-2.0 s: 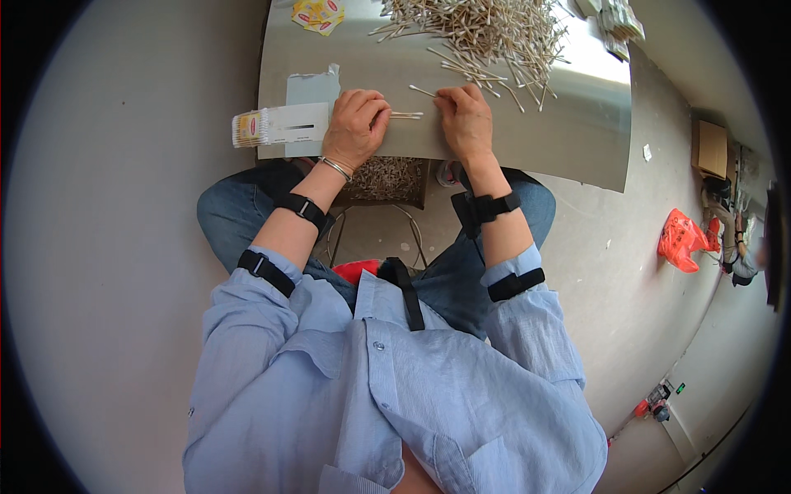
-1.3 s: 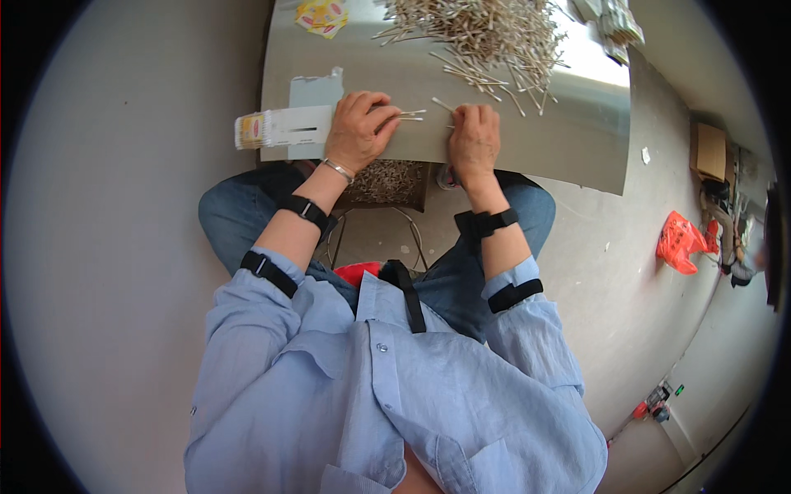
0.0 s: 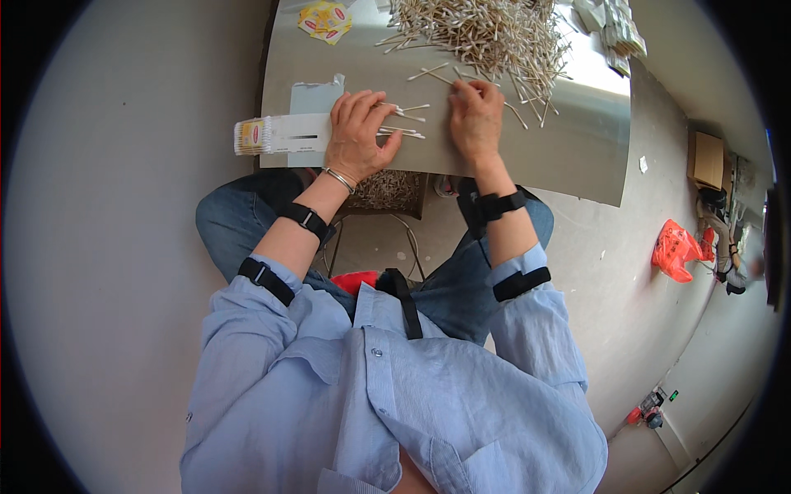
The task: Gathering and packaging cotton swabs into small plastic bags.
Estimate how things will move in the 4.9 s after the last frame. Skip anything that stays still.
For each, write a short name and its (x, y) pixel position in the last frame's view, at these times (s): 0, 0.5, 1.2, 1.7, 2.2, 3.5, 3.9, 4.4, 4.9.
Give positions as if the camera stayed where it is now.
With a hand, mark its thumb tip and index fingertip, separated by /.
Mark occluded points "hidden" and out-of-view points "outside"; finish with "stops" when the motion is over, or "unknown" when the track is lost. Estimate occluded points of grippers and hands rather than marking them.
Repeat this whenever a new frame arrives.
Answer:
wooden cotton swab: hidden (394, 93) (387, 93) (387, 93) (406, 112) (387, 119) (405, 119) (437, 115) (390, 111)
left hand: (392, 133)/(392, 105) (361, 119)/(357, 78) (359, 117)/(345, 77) (353, 113)/(343, 74) (351, 112)/(350, 77) (388, 106)/(384, 105) (370, 113)/(372, 125) (398, 215)/(395, 211) (355, 125)/(352, 114)
right hand: (452, 101)/(451, 87) (419, 110)/(409, 91) (403, 100)/(408, 96) (418, 142)/(414, 135) (411, 116)/(409, 107) (392, 119)/(392, 122) (412, 125)/(398, 133) (442, 119)/(442, 115) (412, 132)/(413, 125)

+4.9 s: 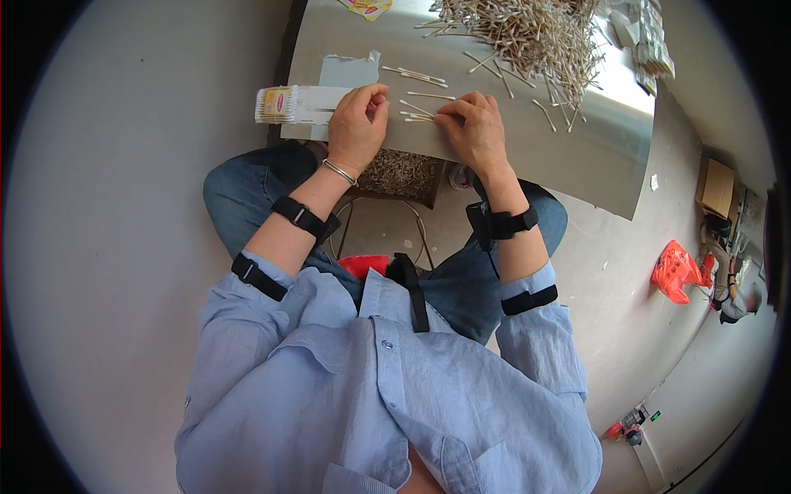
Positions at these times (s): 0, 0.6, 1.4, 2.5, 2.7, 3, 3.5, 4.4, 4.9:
wooden cotton swab: hidden (416, 102) (422, 102) (412, 133) hidden hidden hidden hidden hidden
wooden cotton swab: hidden hidden hidden (428, 121) (428, 121) (428, 121) (428, 121) (434, 115) (425, 104)
left hand: (386, 105)/(384, 92) (393, 107)/(389, 85) (422, 89)/(419, 79) (407, 111)/(417, 111) (389, 96)/(383, 74) (393, 84)/(402, 62) (405, 101)/(408, 78) (422, 117)/(422, 112) (416, 109)/(408, 103)
right hand: (442, 120)/(444, 113) (427, 109)/(429, 105) (429, 113)/(431, 114) (421, 147)/(414, 158) (417, 169)/(419, 162) (446, 134)/(449, 128) (442, 142)/(442, 137) (444, 117)/(446, 116) (444, 144)/(455, 162)

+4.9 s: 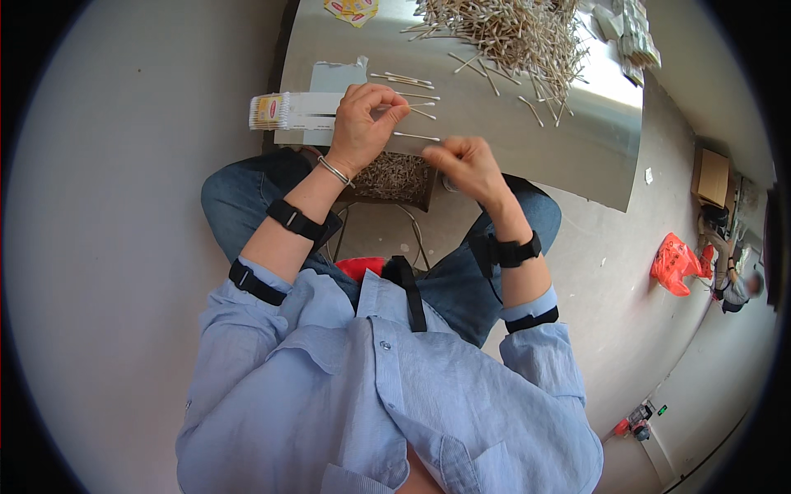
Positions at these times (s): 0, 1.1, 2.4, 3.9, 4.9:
wooden cotton swab: (414, 105) (438, 113) (420, 108) (429, 129) (421, 131)
left hand: (406, 110)/(398, 106) (436, 127)/(430, 127) (422, 116)/(431, 121) (415, 109)/(423, 110) (404, 105)/(409, 107)
right hand: (435, 145)/(446, 161) (472, 98)/(446, 95) (417, 135)/(421, 139) (435, 148)/(426, 159) (463, 127)/(423, 139)

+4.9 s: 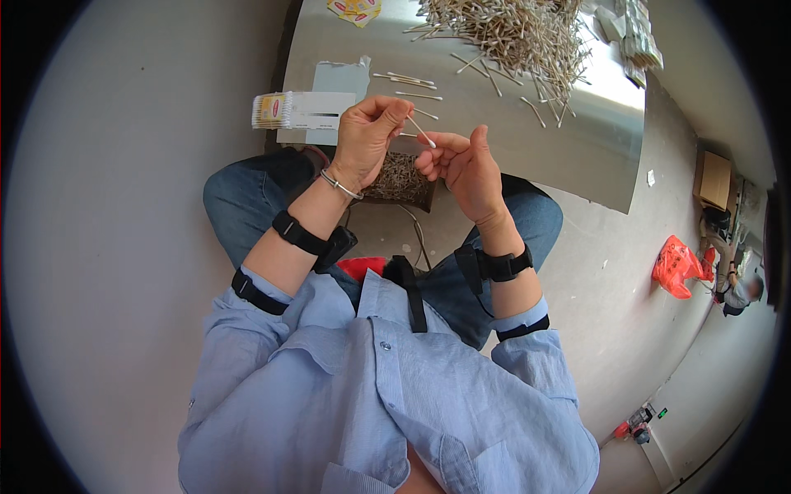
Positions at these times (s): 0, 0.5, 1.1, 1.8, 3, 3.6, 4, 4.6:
bunch of cotton swabs: (417, 91) (417, 91) (417, 91) (427, 98) (412, 92) (412, 83) (404, 80) (417, 93)
wooden cotton swab: (420, 131) (427, 175) hidden hidden hidden hidden hidden hidden
left hand: (403, 105)/(408, 107) (393, 130)/(385, 110) (402, 135)/(397, 103) (411, 129)/(413, 96) (416, 130)/(387, 74) (387, 91)/(375, 58) (387, 90)/(383, 62) (391, 92)/(391, 67)
right hand: (462, 127)/(422, 139) (438, 178)/(437, 163) (433, 136)/(438, 131) (428, 124)/(423, 100) (465, 109)/(461, 96) (462, 87)/(460, 67) (443, 76)/(442, 63) (432, 87)/(434, 83)

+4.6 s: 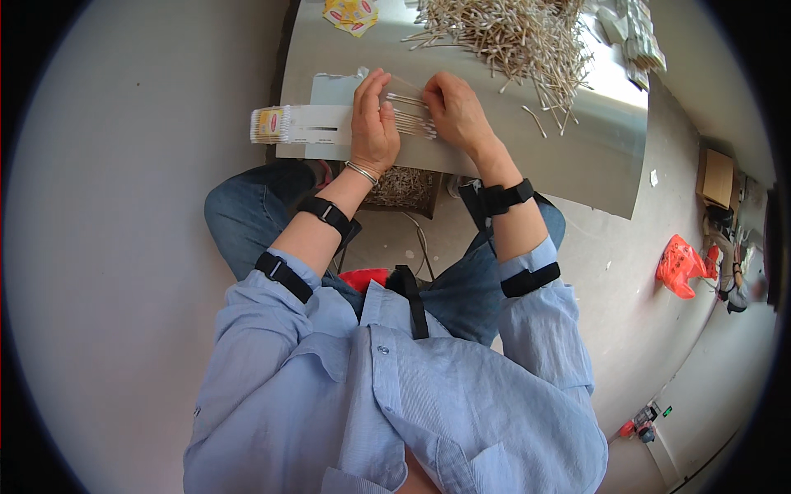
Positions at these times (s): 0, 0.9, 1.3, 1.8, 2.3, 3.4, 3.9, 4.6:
bunch of cotton swabs: (412, 117) (415, 122) (419, 121) (417, 122) (419, 123) (405, 116) (392, 118) (399, 120)
left hand: (387, 103)/(387, 77) (409, 111)/(405, 102) (411, 112)/(408, 104) (411, 111)/(407, 105) (413, 110)/(409, 105) (388, 105)/(381, 78) (376, 100)/(371, 72) (382, 107)/(381, 77)
right hand: (429, 95)/(431, 91) (506, 106)/(514, 98) (434, 104)/(437, 92) (460, 130)/(466, 129) (468, 120)/(469, 116) (424, 100)/(423, 94) (410, 125)/(399, 101) (397, 146)/(417, 102)

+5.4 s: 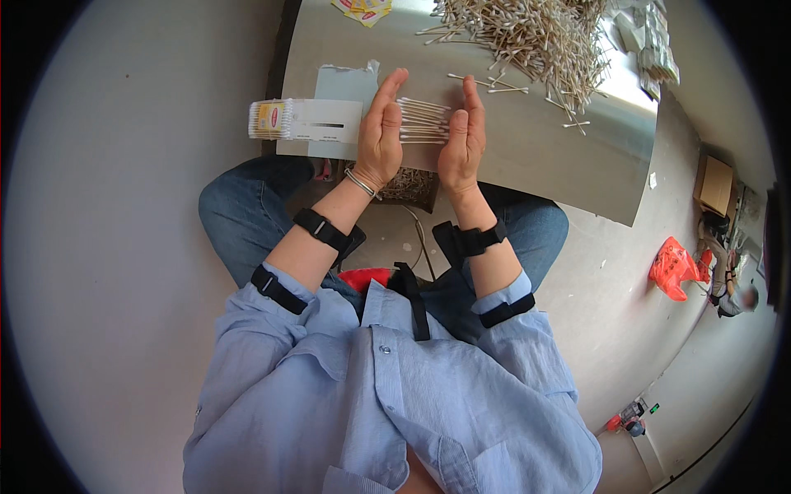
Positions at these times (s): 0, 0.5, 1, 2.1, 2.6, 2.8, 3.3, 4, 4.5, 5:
bunch of cotton swabs: (423, 121) (417, 119) (408, 119) (406, 117) (404, 118) (404, 109) (406, 111) (409, 111) (412, 115) (417, 117)
left hand: (394, 103)/(398, 73) (392, 99)/(401, 77) (388, 98)/(403, 77) stops
right hand: (455, 113)/(467, 83) (444, 109)/(439, 84) (417, 126)/(415, 97) unknown

